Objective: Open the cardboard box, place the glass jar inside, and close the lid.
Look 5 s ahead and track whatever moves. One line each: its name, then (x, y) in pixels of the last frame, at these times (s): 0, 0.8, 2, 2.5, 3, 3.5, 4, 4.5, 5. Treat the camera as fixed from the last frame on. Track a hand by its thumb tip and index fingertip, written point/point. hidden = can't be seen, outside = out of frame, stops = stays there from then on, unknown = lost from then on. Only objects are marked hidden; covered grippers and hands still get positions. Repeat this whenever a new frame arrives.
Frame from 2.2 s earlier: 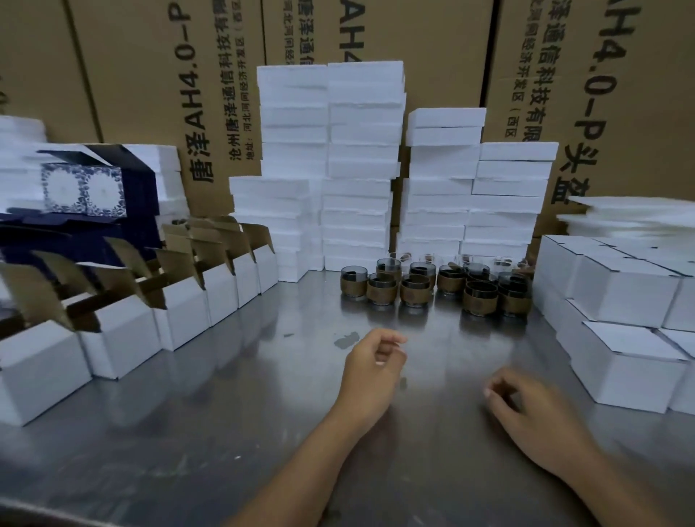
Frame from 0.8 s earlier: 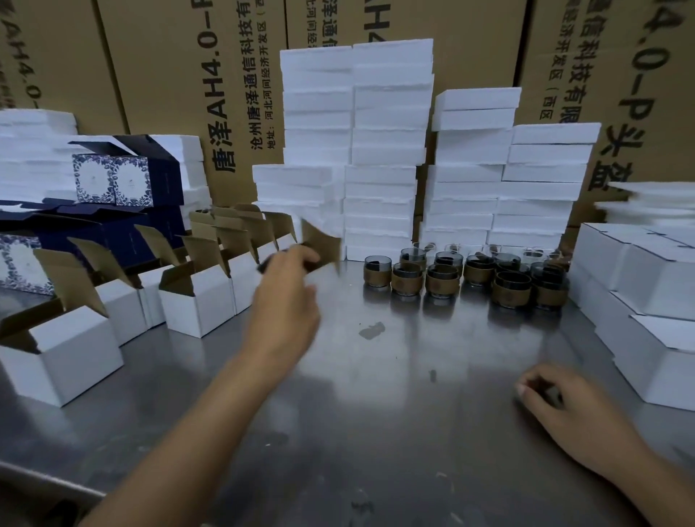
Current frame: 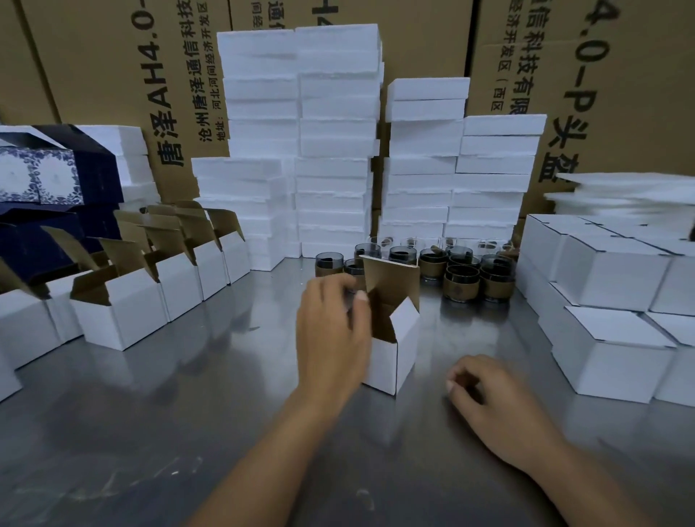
small white cardboard box: (384, 342) (407, 328) (417, 316) (421, 330) stops
glass jar with brown sleeve: (460, 283) (460, 283) (485, 306) (443, 332) (429, 366) (432, 350) (430, 344) (425, 337) (424, 351)
left hand: (359, 287)/(360, 280) (399, 320)/(382, 306) (404, 330)/(381, 305) (390, 331)/(392, 350) (396, 334)/(426, 338) (403, 335)/(414, 341) (401, 337)/(416, 343) (394, 331)/(415, 333) (387, 324)/(423, 332)
right hand: (446, 383)/(450, 393) (454, 297)/(451, 295) (459, 312)/(490, 294) (405, 350)/(472, 289) (395, 379)/(438, 334) (419, 349)/(446, 323) (462, 330)/(438, 334) (447, 339)/(419, 342) (412, 373)/(430, 328)

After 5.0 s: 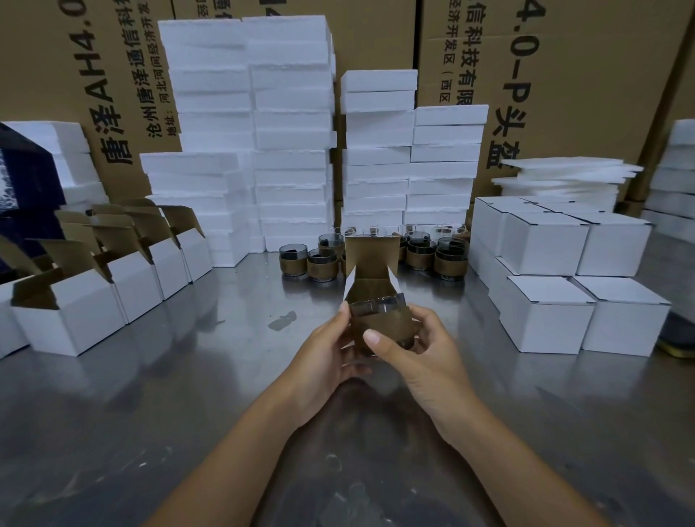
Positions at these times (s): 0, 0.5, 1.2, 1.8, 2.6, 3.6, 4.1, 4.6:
small white cardboard box: (369, 288) (369, 288) (369, 288) (369, 288) (369, 288) (394, 366) stops
glass jar with brown sleeve: (381, 323) (383, 324) (378, 328) (389, 316) (410, 315) (405, 305) (412, 302) (406, 304)
left hand: (347, 302)/(381, 308) (357, 306)/(380, 288) (355, 304)/(378, 290) (353, 304)/(384, 299) (366, 313)/(373, 292) (385, 333)/(382, 329) (387, 330)/(380, 339) (389, 334)/(383, 337)
right hand: (369, 341)/(387, 303) (357, 358)/(388, 307) (353, 358)/(382, 304) (404, 303)/(377, 312) (383, 322)/(424, 280) (393, 317)/(423, 263) (389, 316)/(409, 284) (389, 317)/(396, 304)

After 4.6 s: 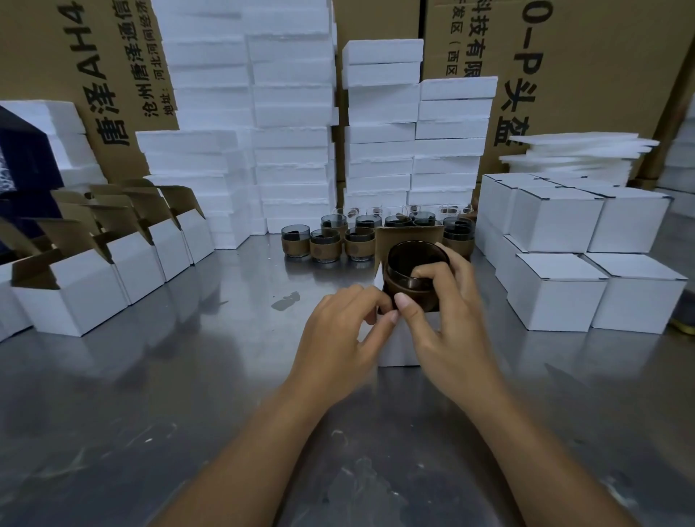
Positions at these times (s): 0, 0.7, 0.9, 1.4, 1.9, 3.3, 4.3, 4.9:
small white cardboard box: (400, 335) (400, 333) (400, 335) (409, 332) (407, 335) (391, 330) (644, 220) (644, 237)
glass jar with brown sleeve: (415, 275) (405, 293) (407, 308) (407, 308) (407, 308) hidden hidden hidden
left hand: (395, 311)/(388, 315) (397, 310)/(389, 316) (399, 309)/(397, 310) (387, 289)/(373, 258) (384, 300)/(385, 283) (370, 318)/(371, 270) (376, 304)/(380, 287) (384, 308)/(388, 293)
right hand: (395, 294)/(402, 280) (399, 296)/(401, 311) (402, 291)/(392, 308) (422, 292)/(431, 268) (429, 294)/(418, 280) (363, 338)/(400, 286) (614, 217)/(687, 170) (609, 234)/(683, 201)

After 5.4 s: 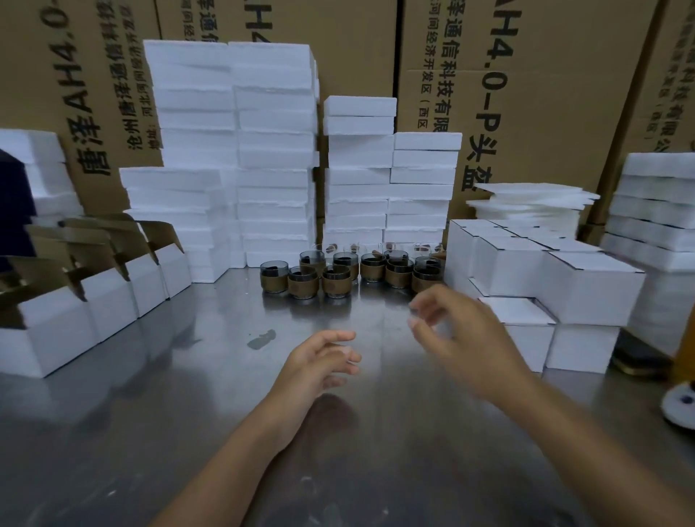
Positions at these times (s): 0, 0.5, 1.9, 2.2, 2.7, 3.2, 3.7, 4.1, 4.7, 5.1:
small white cardboard box: (35, 334) (35, 334) (297, 306) (341, 321) (362, 335) (363, 324) (364, 323) (363, 326) (359, 302) (359, 302)
glass jar with brown sleeve: (303, 283) (303, 283) (303, 283) (303, 283) (303, 281) (304, 280) (294, 302) (321, 294) (357, 332) (364, 322)
left hand: (351, 350)/(357, 336) (282, 320)/(283, 310) (315, 313)/(310, 278) (378, 321)/(364, 285) (350, 255)/(351, 243) (303, 293)/(299, 272) (301, 304)/(293, 301) (340, 307)/(306, 270) (380, 335)/(349, 301) (360, 329)/(358, 303)
right hand: (409, 320)/(409, 312) (393, 361)/(390, 366) (362, 369)/(371, 326) (356, 377)/(384, 304) (360, 357)/(387, 299) (363, 357)/(389, 302) (365, 355)/(388, 303) (374, 354)/(402, 304) (345, 358)/(366, 301) (358, 346)/(376, 293)

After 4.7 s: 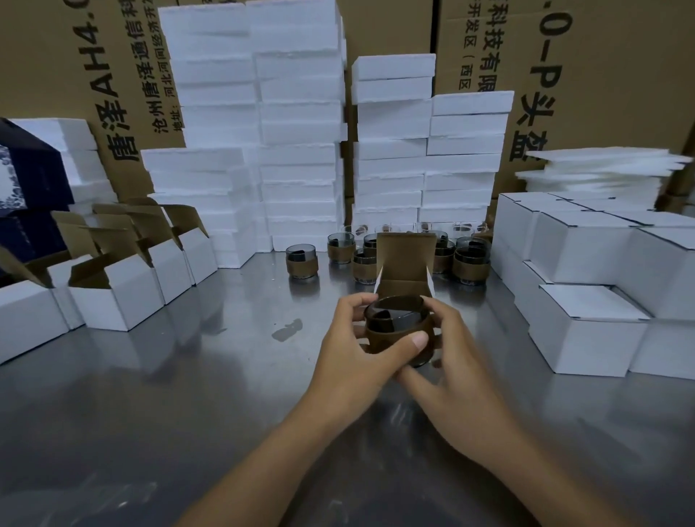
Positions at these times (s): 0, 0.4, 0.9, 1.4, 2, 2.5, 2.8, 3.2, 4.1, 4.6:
glass jar with brown sleeve: (399, 329) (408, 319) (426, 304) (428, 303) (417, 321) (419, 334) (420, 333) (420, 325) (425, 316) (442, 298)
left hand: (427, 334)/(387, 292) (402, 327)/(398, 294) (385, 312)/(397, 291) (389, 312)/(402, 294) (375, 309)/(406, 307) (397, 333)/(406, 301) (398, 333)/(406, 300) (378, 308)/(404, 290) (384, 310)/(403, 286) (390, 324)/(398, 289)
right hand: (384, 360)/(408, 292) (401, 349)/(421, 282) (450, 302)/(423, 304) (452, 301)/(426, 297) (394, 347)/(432, 290) (396, 365)/(420, 296) (393, 365)/(421, 292) (399, 347)/(424, 293) (413, 318)/(431, 292) (417, 323)/(464, 267)

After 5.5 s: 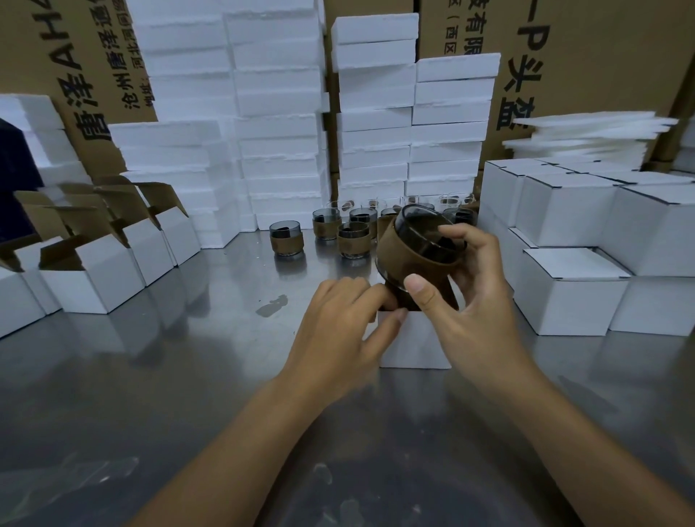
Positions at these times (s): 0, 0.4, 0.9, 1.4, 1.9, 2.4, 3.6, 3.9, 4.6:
glass jar with brown sleeve: (418, 250) (418, 259) (410, 281) (410, 307) (410, 307) (410, 307) hidden hidden hidden
left hand: (402, 308)/(390, 312) (403, 309)/(390, 312) (404, 310)/(388, 311) (388, 286)/(392, 263) (385, 287)/(367, 253) (389, 293)/(384, 279) (374, 295)/(384, 280) (378, 294)/(371, 271) (357, 297)/(368, 289)
right hand: (404, 278)/(435, 232) (409, 295)/(421, 279) (403, 295)/(407, 300) (460, 254)/(457, 249) (421, 284)/(429, 250) (434, 280)/(422, 270) (423, 278)/(400, 290) (419, 287)/(410, 279) (380, 330)/(415, 274)

